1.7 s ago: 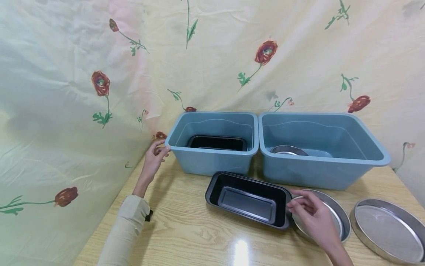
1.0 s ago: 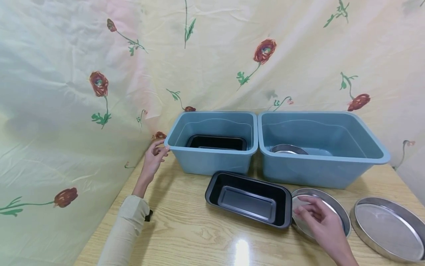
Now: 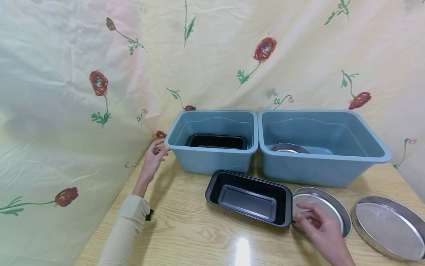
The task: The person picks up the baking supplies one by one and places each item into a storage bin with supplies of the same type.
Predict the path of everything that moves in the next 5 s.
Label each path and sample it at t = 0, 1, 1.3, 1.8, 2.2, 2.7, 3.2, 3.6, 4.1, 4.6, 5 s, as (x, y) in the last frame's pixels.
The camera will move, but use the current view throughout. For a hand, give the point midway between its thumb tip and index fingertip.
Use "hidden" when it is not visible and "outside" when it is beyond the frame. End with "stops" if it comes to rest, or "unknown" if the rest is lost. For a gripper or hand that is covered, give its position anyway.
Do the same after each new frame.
right hand: (304, 211) (303, 216) (301, 216) (297, 216) (295, 217) (294, 217) (295, 217) (296, 216) (299, 213) stops

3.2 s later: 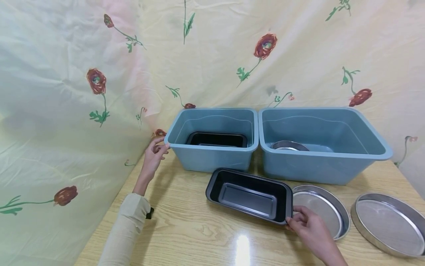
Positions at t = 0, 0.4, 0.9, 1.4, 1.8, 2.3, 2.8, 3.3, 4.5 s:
black rectangular loaf pan: (249, 197) (249, 196) (249, 197) (251, 198) (252, 198) (253, 198) (251, 197) (250, 195) (247, 187)
right hand: (296, 215) (297, 214) (299, 211) (301, 208) (301, 209) (302, 208) (303, 206) (305, 204) (305, 196)

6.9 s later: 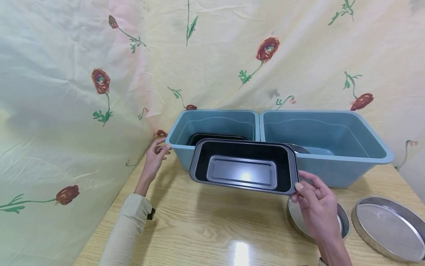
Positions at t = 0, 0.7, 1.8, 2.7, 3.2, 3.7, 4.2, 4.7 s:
black rectangular loaf pan: (243, 166) (242, 161) (238, 154) (233, 148) (230, 146) (227, 143) (225, 140) (225, 137)
right hand: (303, 177) (300, 172) (295, 163) (288, 158) (285, 154) (281, 150) (278, 147) (277, 144)

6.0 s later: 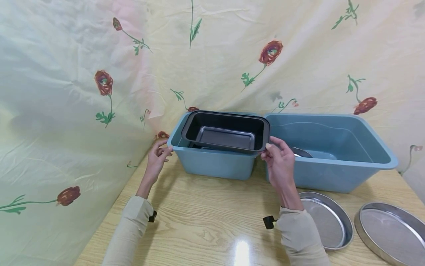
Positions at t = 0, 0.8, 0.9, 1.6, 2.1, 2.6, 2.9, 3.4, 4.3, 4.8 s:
black rectangular loaf pan: (226, 132) (223, 131) (223, 131) (220, 131) (218, 144) stops
left hand: (177, 143) (176, 143) (176, 143) (176, 143) (176, 143) (176, 144) (176, 144) (177, 144) (200, 164) (234, 176)
right hand: (274, 141) (269, 136) (268, 136) (261, 134) (261, 133) (272, 138) (277, 142) (288, 149) (317, 160) (330, 165)

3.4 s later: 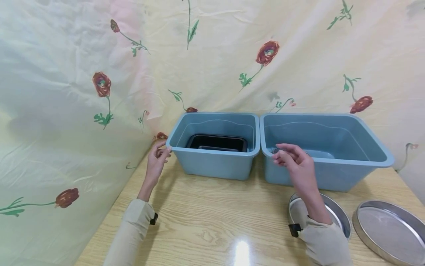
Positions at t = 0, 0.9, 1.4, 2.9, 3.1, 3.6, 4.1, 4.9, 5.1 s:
left hand: (175, 144) (198, 164) (233, 176) (285, 202) (287, 204) (292, 204) (292, 199) (298, 206) (298, 206)
right hand: (286, 148) (314, 158) (327, 164) (390, 169) (397, 168) (403, 162) (398, 158) stops

